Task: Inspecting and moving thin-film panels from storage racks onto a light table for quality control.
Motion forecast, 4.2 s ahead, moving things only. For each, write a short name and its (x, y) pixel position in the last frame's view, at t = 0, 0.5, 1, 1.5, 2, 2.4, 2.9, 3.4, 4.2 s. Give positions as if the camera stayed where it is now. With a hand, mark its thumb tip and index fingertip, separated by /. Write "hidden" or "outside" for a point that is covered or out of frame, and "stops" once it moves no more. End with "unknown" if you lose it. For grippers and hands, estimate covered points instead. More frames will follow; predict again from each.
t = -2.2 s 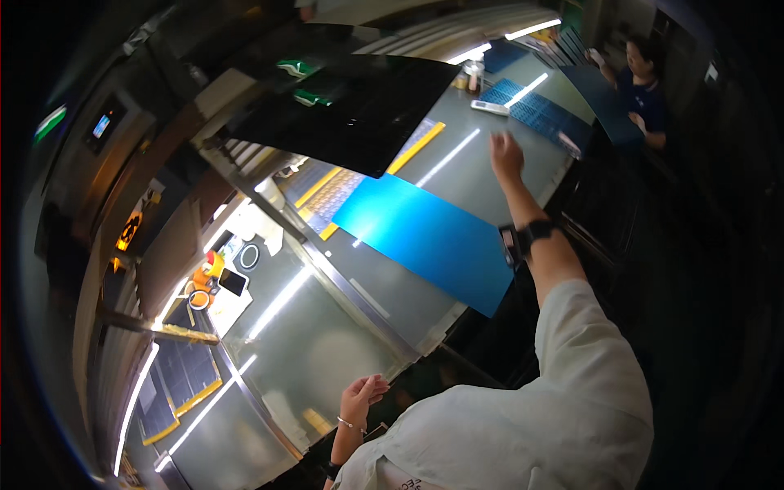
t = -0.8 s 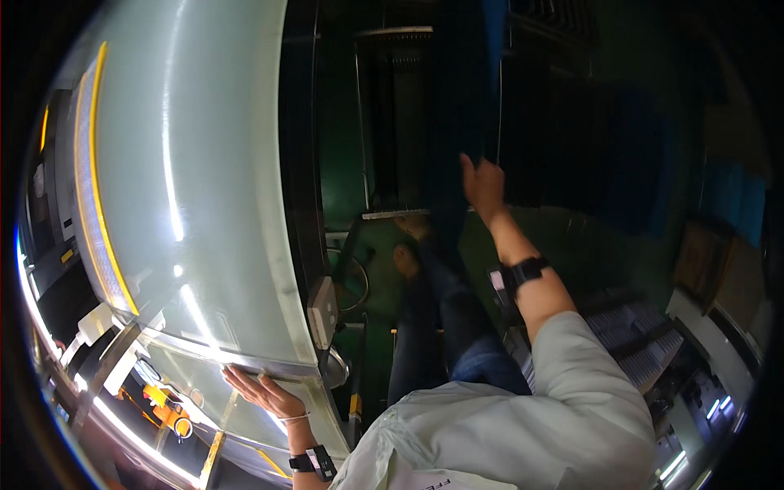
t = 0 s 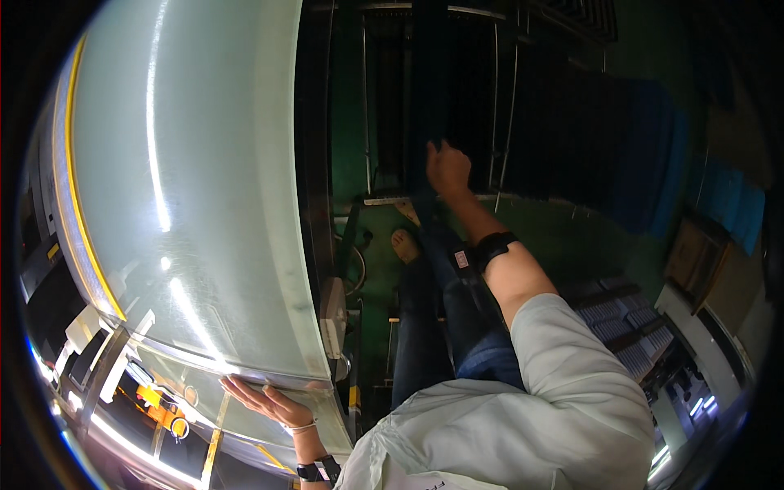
blue panel: (429, 98) (419, 86) hidden hidden hidden hidden hidden hidden hidden
blue panel: hidden hidden hidden hidden hidden (672, 172) (694, 173) hidden (276, 381)
right hand: (430, 145)/(441, 147) (419, 128)/(427, 133) (431, 156)/(448, 126) (404, 154)/(404, 124) (665, 197)/(664, 193) (655, 191)/(659, 195) (691, 204)/(689, 209) (750, 318)/(752, 306) (428, 380)/(405, 361)

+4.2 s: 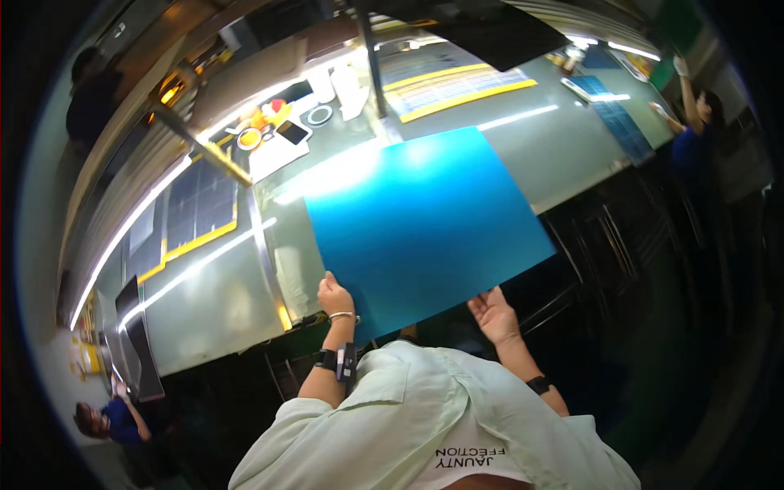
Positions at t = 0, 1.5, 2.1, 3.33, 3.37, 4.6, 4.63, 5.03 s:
blue panel: (419, 227) (378, 211) stops
blue panel: (490, 31) (524, 130) (528, 191) (638, 154) (625, 159) (527, 153) stops
black patterned transparent film: (490, 31) (524, 129) (527, 192) (640, 150) (640, 150) hidden hidden hidden
left hand: (328, 272)/(335, 284) (402, 254)/(389, 247) (492, 246)/(491, 259) (551, 181)/(565, 194) (545, 174)/(568, 189) (454, 170)/(481, 182) (452, 171)/(479, 182) (449, 169)/(477, 175)
right hand: (493, 291)/(488, 281) (569, 223)/(568, 213) (577, 266)/(572, 265) (673, 264)/(675, 255) (646, 264)/(649, 250) (506, 259)/(515, 244) (504, 260)/(512, 245) (504, 257)/(502, 244)

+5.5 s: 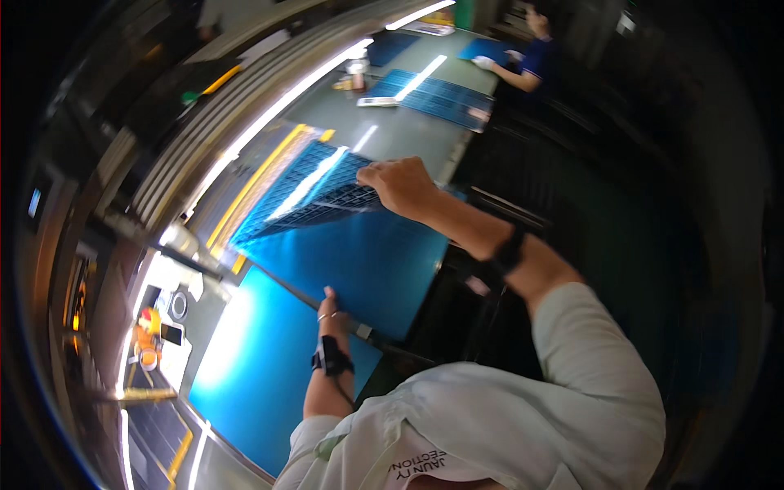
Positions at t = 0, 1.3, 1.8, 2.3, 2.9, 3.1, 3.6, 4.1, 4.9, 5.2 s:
blue panel: (355, 251) (358, 209) stops
black patterned transparent film: (312, 196) (343, 275) (340, 313) (292, 410) (278, 384) stops
left hand: (321, 286)/(340, 291) (278, 319)/(302, 305) (273, 352)/(278, 360) (215, 457)/(220, 457) (178, 421)/(180, 419) (178, 420)/(179, 418) (177, 417)/(178, 415) (200, 417)/(194, 417) (206, 399)/(196, 392) (204, 404)/(196, 392)
right hand: (375, 182)/(368, 181) (497, 226)/(483, 216) (480, 300)/(468, 280) (392, 363)/(390, 364) (393, 347)/(399, 348) (393, 349)/(400, 349) (396, 350)/(402, 351) (394, 344)/(396, 341) (411, 340)/(412, 336) (410, 342)/(411, 337)

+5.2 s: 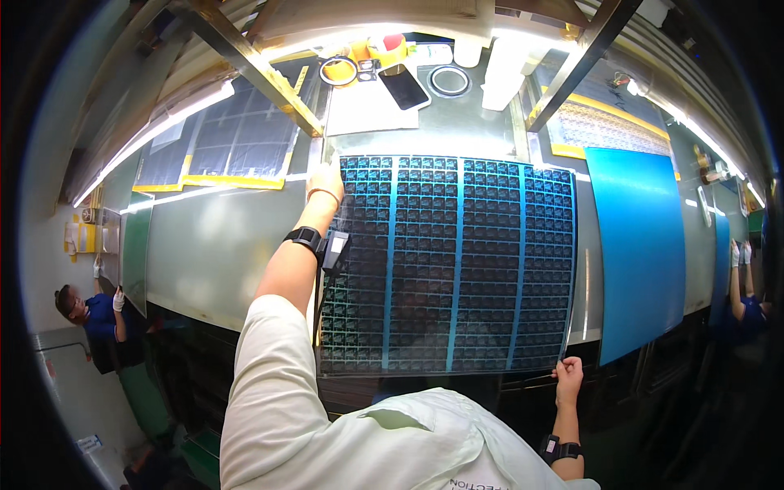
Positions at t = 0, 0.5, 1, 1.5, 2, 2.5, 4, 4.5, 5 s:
blue panel: (451, 262) (451, 262) (451, 262) (451, 262) (455, 277) (483, 283) (494, 280) stops
blue panel: (639, 245) (639, 245) (639, 245) (639, 245) (639, 245) (639, 245) (724, 379) (642, 326) (652, 323)
left hand: (332, 173)/(338, 154) (351, 174)/(335, 154) (347, 175)/(331, 155) (327, 336)/(300, 336) (309, 340)/(315, 349) (387, 383)/(402, 373) (661, 323)/(654, 336) (594, 320)/(598, 331) (603, 308)/(618, 333)
right hand: (560, 363)/(565, 362) (571, 211)/(571, 189) (575, 262)/(578, 237) (528, 373)/(543, 346) (568, 360)/(557, 346) (669, 251)/(670, 226) (671, 446)/(677, 437) (562, 417)/(588, 380) (592, 383)/(594, 378)

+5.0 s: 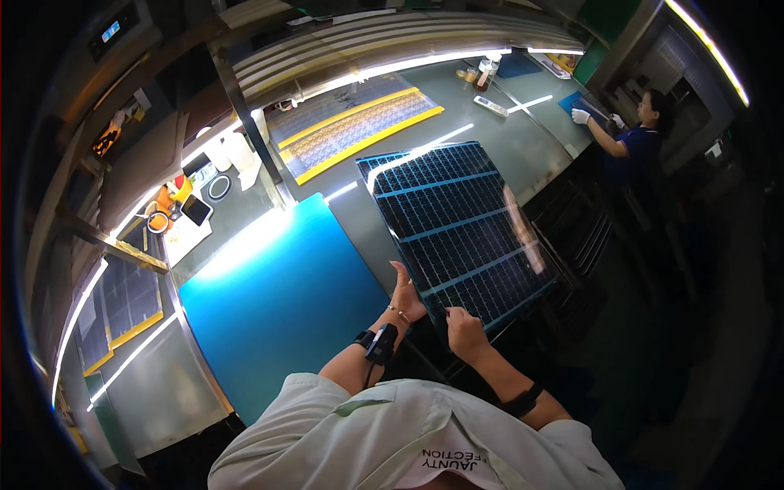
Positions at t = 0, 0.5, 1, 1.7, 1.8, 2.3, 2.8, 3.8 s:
blue panel: (456, 233) (460, 231) (446, 209) (395, 168) stops
black patterned transparent film: (456, 233) (468, 213) (575, 142) (341, 335) (320, 358) (275, 324) (276, 345) (288, 324)
left hand: (394, 259)/(438, 265) (439, 249)/(440, 252) (413, 225)/(404, 230) (290, 256)/(299, 259) (286, 289)/(293, 292) (188, 338)/(190, 329) (189, 366)/(191, 364) (167, 319)/(169, 318)
right hand: (451, 319)/(451, 314) (487, 291)/(486, 280) (690, 197)/(686, 186) (523, 281)/(515, 271) (499, 279)/(489, 267) (399, 333)/(381, 325) (400, 358)/(405, 358) (416, 336)/(423, 339)

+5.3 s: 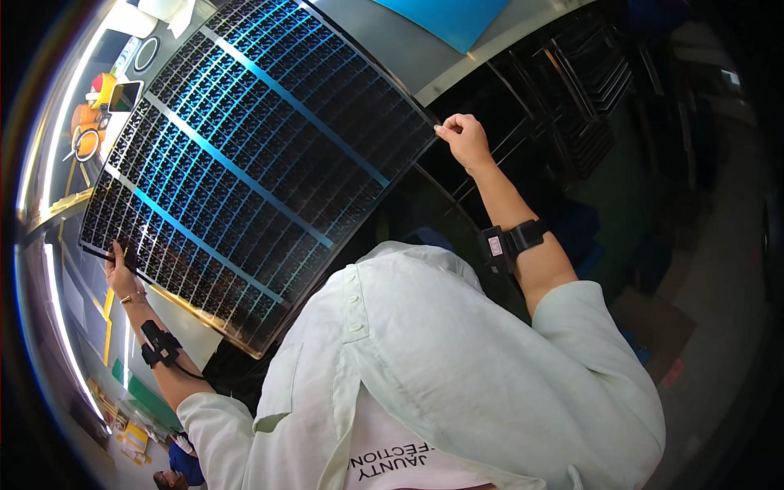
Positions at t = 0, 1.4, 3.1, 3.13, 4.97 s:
blue panel: (251, 159) (251, 159) (251, 159) (251, 159) (239, 114)
black patterned transparent film: (251, 165) (246, 155) (250, 150) (252, 146) (229, 113)
left hand: (113, 244)/(116, 240) (144, 194)/(131, 202) (150, 200)/(132, 198) (150, 198)/(132, 196) (262, 323)/(263, 319)
right hand: (438, 129)/(446, 132) (467, 122)/(477, 126) outside outside (467, 102)/(436, 88)

